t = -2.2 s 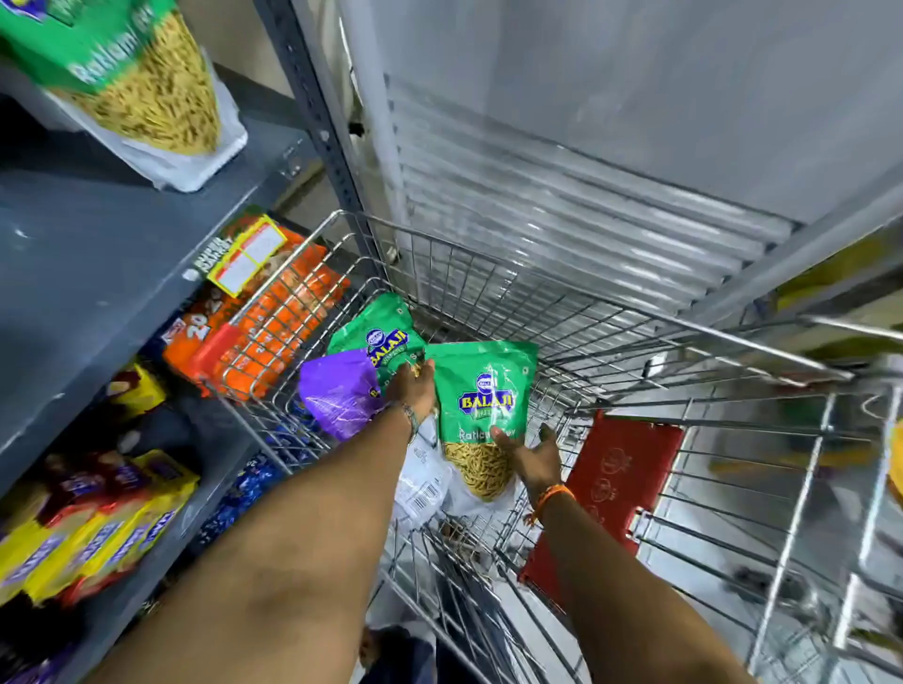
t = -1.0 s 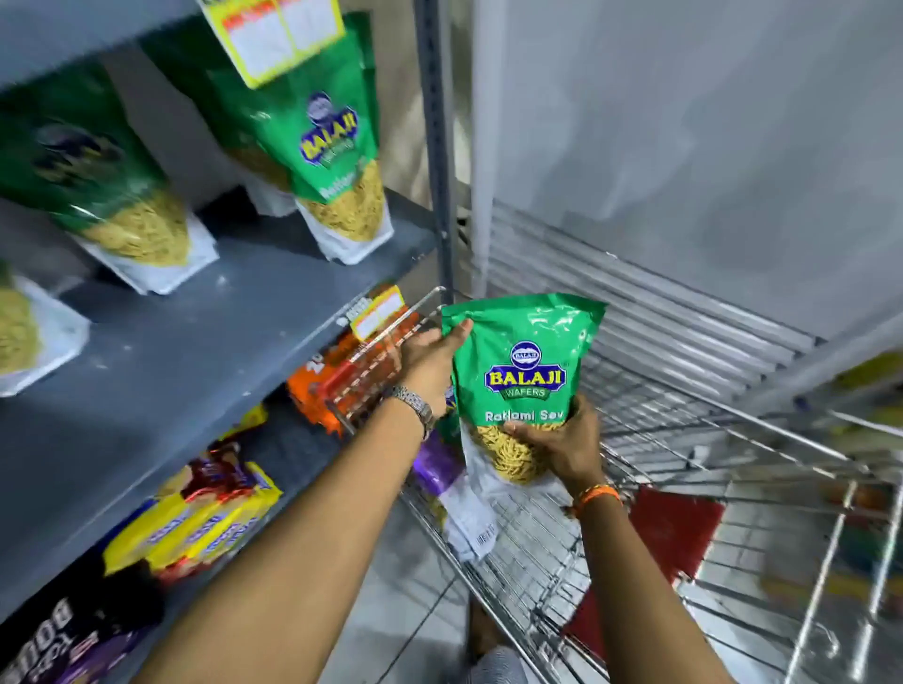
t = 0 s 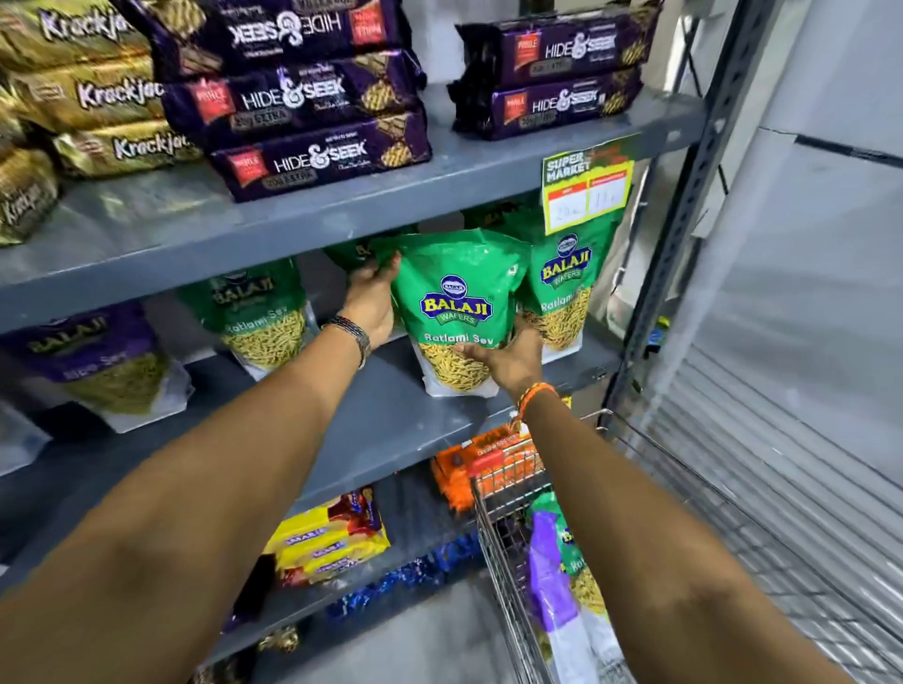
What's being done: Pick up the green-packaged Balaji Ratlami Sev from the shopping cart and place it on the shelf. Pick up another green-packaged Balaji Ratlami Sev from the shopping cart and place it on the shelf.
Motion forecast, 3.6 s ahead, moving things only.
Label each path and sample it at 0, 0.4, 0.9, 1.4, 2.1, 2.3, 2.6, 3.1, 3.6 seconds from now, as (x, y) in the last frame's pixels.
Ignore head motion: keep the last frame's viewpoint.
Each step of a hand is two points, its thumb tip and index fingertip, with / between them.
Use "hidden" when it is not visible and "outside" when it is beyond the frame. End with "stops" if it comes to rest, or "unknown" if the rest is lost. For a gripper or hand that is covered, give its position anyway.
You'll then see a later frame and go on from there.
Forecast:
green Balaji Ratlami Sev pouch: (574, 567) (574, 567) (574, 567) (589, 550) (600, 571) (610, 573) (639, 557) (506, 448) (370, 356)
left hand: (401, 262)/(409, 260) (401, 310)/(380, 304) (577, 473)/(590, 480) (590, 518)/(567, 546) (570, 539)/(560, 550) (592, 533)/(575, 541) (615, 513)/(602, 504) (458, 410)/(455, 408) (323, 329)/(315, 325)
right hand: (458, 343)/(486, 324) (510, 370)/(530, 346) (629, 569)/(644, 551) (602, 573)/(615, 576) (620, 621)/(624, 600) (634, 630)/(637, 607) (648, 622)/(649, 595) (512, 529)/(515, 488) (374, 427)/(400, 382)

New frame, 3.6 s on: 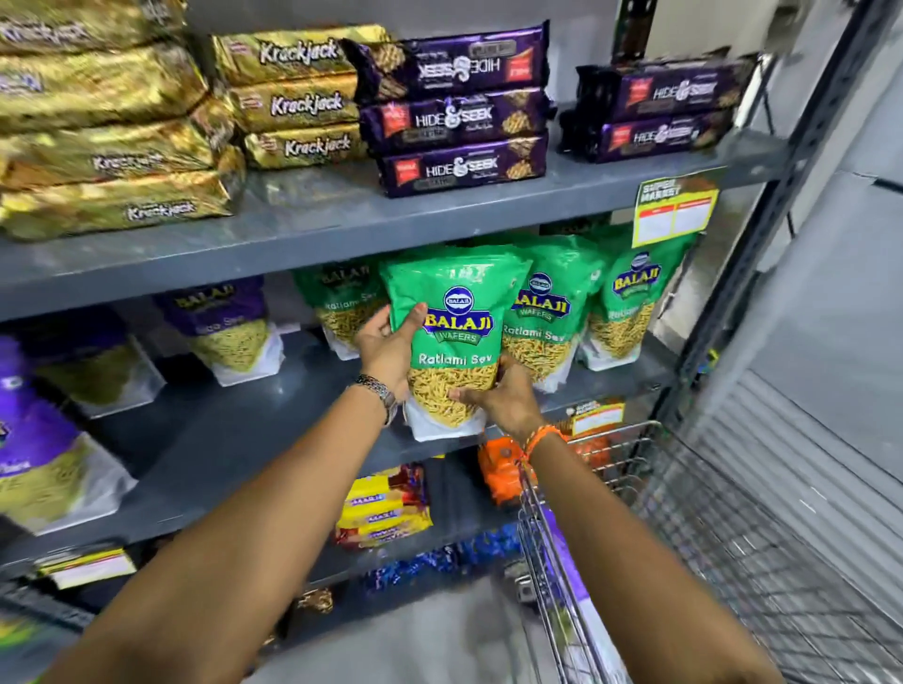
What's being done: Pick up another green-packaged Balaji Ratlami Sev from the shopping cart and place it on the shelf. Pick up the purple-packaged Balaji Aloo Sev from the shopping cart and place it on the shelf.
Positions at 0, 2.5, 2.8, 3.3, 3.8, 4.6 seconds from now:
purple Balaji Aloo Sev pouch: (576, 599) (581, 580) (615, 590) (690, 543) (520, 456) (197, 393)
left hand: (427, 309)/(421, 305) (576, 513)/(580, 514) (606, 510)/(614, 513) (677, 479)/(669, 483) (498, 406)/(479, 404) (137, 363)/(149, 357)
right hand: (453, 400)/(475, 365) (570, 630)/(607, 599) (598, 633)/(622, 615) (691, 627)/(687, 565) (539, 546)/(526, 482) (213, 431)/(221, 386)

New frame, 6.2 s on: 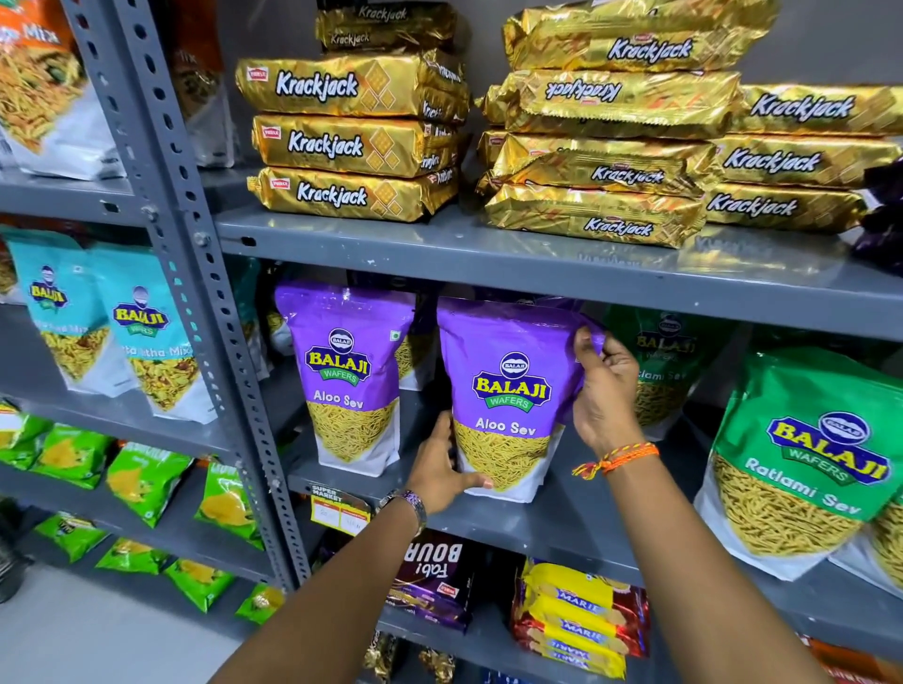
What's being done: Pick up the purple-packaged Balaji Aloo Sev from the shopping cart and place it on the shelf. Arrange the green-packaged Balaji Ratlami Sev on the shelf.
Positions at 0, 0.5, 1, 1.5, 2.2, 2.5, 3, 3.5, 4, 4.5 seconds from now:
green Balaji Ratlami Sev pouch: (886, 543) (886, 543) (886, 543) (886, 543) (886, 543) (886, 543) (886, 543) (886, 543) outside outside
green Balaji Ratlami Sev pouch: (813, 468) (813, 468) (806, 464) (725, 449) (722, 448) (716, 448) (698, 443) stops
left hand: (497, 488)/(470, 424) (599, 511)/(579, 481) (748, 514)/(714, 477) (675, 507)/(667, 474) (668, 363)/(661, 359) (693, 470)/(653, 418) (681, 508)/(643, 446) (759, 536)/(734, 503) (879, 496)/(875, 501) (836, 530)/(837, 509)
right hand: (573, 333)/(572, 330) (767, 533)/(816, 524) (800, 554)/(839, 517) (735, 528)/(744, 494) (790, 395)/(782, 395) (753, 429)/(758, 408) (726, 431)/(739, 403) outside outside outside

